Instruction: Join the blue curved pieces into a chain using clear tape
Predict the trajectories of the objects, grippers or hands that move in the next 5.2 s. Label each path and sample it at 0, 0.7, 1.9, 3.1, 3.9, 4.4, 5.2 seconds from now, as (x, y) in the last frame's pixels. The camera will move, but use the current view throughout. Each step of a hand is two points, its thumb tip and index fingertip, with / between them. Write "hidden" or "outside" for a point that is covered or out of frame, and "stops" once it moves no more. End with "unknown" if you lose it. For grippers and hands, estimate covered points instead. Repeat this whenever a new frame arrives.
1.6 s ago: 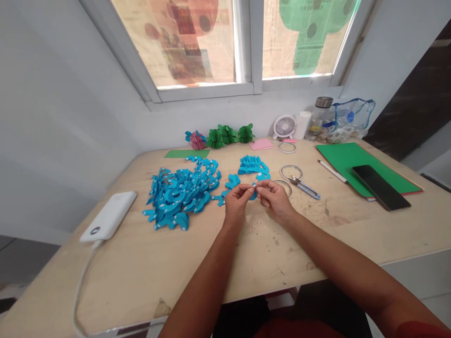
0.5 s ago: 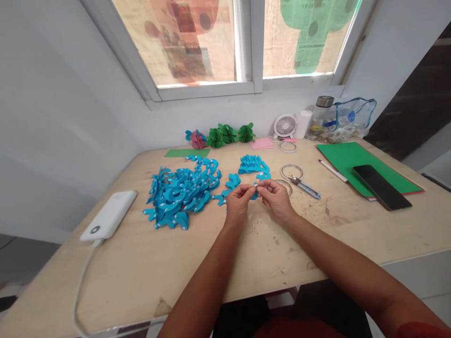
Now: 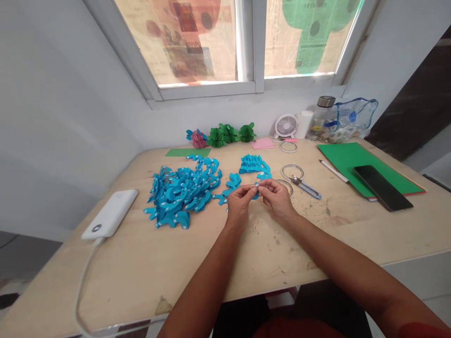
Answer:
left hand: (258, 188)/(257, 188) (258, 189)/(258, 189) (256, 190)/(251, 175) (256, 189)/(257, 189) stops
right hand: (258, 188)/(259, 186) (259, 186)/(260, 188) (261, 188)/(266, 175) (260, 188)/(259, 189) stops

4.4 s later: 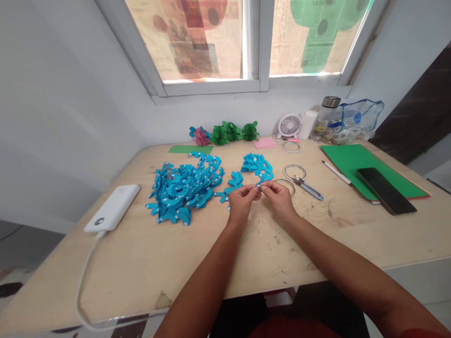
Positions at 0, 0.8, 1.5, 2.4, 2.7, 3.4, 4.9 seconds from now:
blue curved paper piece: (259, 187) (258, 187) (257, 185) (262, 188) (263, 186) (257, 190) (253, 194)
left hand: (259, 188)/(260, 188) (257, 188)/(258, 189) (254, 188)/(256, 189) (259, 189)/(260, 191) (259, 189)/(260, 191) (252, 185)/(247, 177) (254, 185)/(247, 179)
right hand: (262, 187)/(260, 187) (260, 189)/(258, 188) (264, 189)/(260, 185) (262, 188)/(265, 192) (260, 189)/(264, 191) (260, 188)/(260, 195) (260, 190)/(262, 203)

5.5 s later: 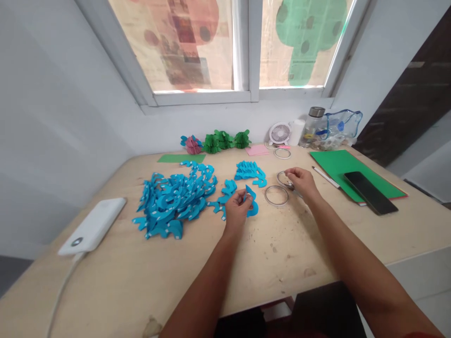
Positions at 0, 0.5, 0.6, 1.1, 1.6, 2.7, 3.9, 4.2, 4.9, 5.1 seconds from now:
blue curved paper piece: (252, 202) (255, 203) (255, 203) (255, 204) (255, 204) (255, 204) (260, 207) stops
left hand: (254, 197)/(249, 191) (258, 199)/(253, 192) (258, 199)/(254, 193) (258, 199)/(252, 193) (257, 199)/(251, 192) (257, 200)/(251, 190) (263, 202)/(261, 197) (263, 201)/(261, 198) stops
right hand: (288, 175)/(284, 175) (292, 183)/(290, 183) (292, 183)/(290, 184) (292, 182)/(291, 184) (293, 181)/(292, 184) (295, 178)/(294, 179) (265, 196)/(267, 199) (267, 194)/(267, 197) (264, 198)/(263, 199) (262, 199)/(262, 200)

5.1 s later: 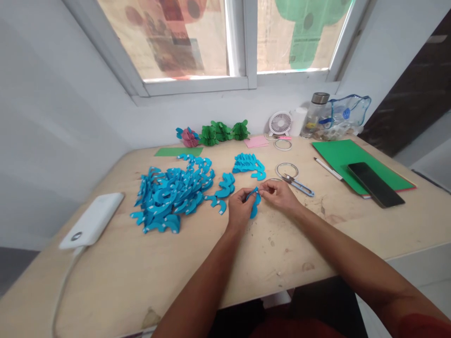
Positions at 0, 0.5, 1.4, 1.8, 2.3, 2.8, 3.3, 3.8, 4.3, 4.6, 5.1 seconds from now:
blue curved paper piece: (256, 202) (257, 204) (256, 197) (257, 198) (253, 200) (254, 201) (254, 201) (254, 201) (248, 196) (248, 196) (252, 192)
left hand: (257, 194)/(257, 194) (259, 194)/(258, 194) (256, 195)/(259, 197) (255, 196)/(257, 198) (254, 192)/(255, 192) (256, 192)/(255, 192) (257, 191)/(256, 193) (256, 191)/(256, 192) (249, 189)/(249, 189) (248, 188)/(247, 187) (253, 189)/(252, 186)
right hand: (260, 193)/(260, 194) (261, 192)/(261, 194) (260, 191)/(260, 199) (261, 191)/(259, 197) (294, 172)/(291, 173) (293, 178)/(289, 178) (292, 178)/(290, 179) (293, 176)/(291, 177) (273, 184)/(275, 186) (259, 205)/(261, 206) (259, 199)/(260, 202)

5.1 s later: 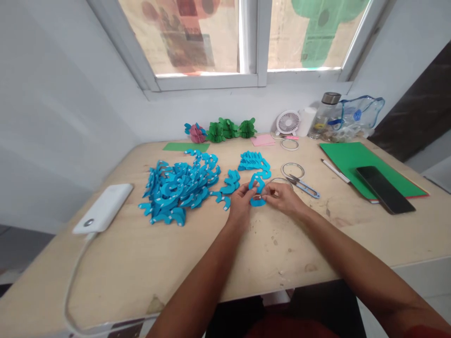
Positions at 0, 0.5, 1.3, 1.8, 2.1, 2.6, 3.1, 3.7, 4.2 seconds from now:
left hand: (259, 188)/(257, 184) (269, 194)/(266, 193) (264, 197)/(265, 195) (265, 193)/(263, 194) (266, 194)/(263, 195) (264, 192)/(261, 195) (265, 192)/(261, 196) (265, 191)/(263, 193) (259, 190)/(259, 194)
right hand: (264, 197)/(265, 200) (269, 191)/(269, 194) (269, 191)/(269, 193) (266, 191)/(267, 192) stops

